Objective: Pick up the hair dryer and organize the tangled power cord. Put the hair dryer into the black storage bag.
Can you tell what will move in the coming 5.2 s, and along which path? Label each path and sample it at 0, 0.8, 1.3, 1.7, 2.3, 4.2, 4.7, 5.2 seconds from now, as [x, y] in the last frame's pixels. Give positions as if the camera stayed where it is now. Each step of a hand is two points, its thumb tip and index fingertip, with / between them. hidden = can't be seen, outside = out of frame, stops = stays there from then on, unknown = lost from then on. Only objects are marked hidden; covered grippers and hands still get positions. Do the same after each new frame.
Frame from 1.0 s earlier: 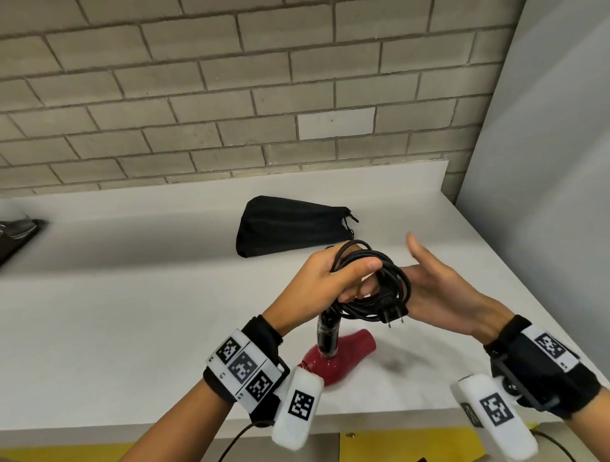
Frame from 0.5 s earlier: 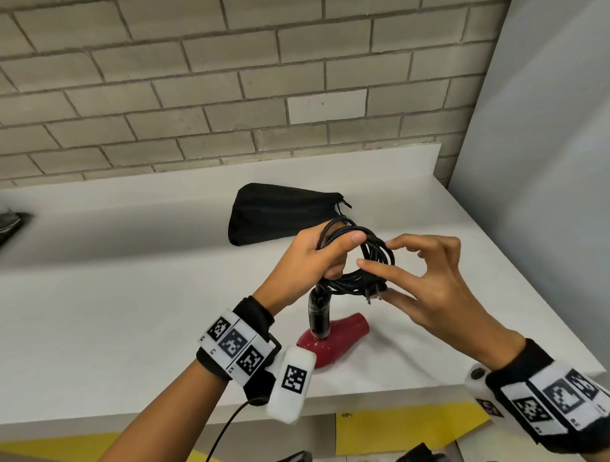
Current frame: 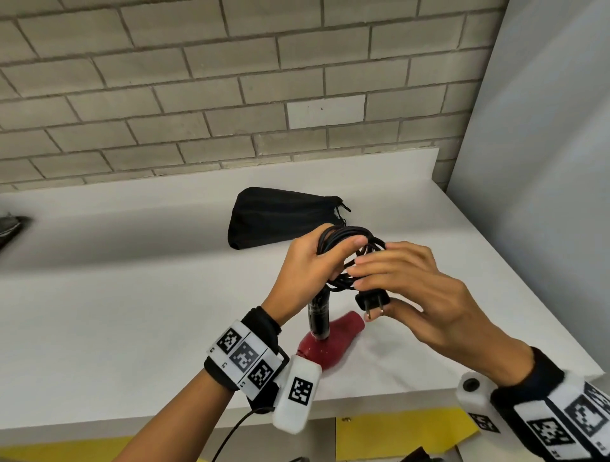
red hair dryer with black cord: [329, 341] [330, 343] [328, 338] [329, 338] [327, 337] hidden [382, 238] [382, 238]
left hand: [362, 238]/[349, 254] [363, 243]/[351, 259] [356, 237]/[350, 252] [357, 238]/[353, 235] [351, 233]/[352, 232] unknown
right hand: [367, 299]/[353, 279] [385, 224]/[379, 239] [367, 251]/[351, 250] [363, 258]/[359, 250] [345, 244]/[343, 263] unknown

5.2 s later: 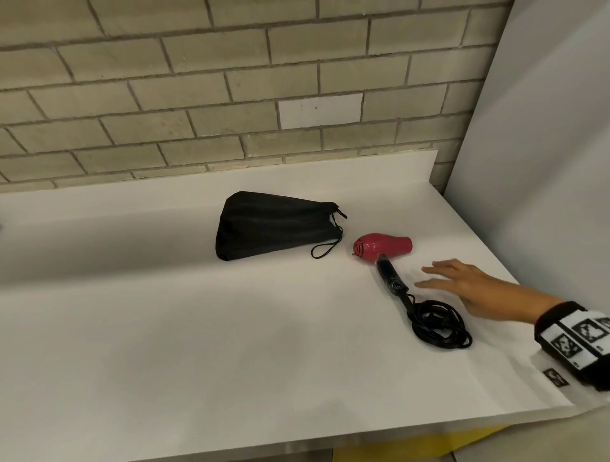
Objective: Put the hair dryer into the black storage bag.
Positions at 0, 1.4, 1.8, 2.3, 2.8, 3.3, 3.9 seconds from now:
black drawstring storage bag: [273, 224] hidden [255, 327] [268, 325] [288, 312] [301, 267] [307, 261]

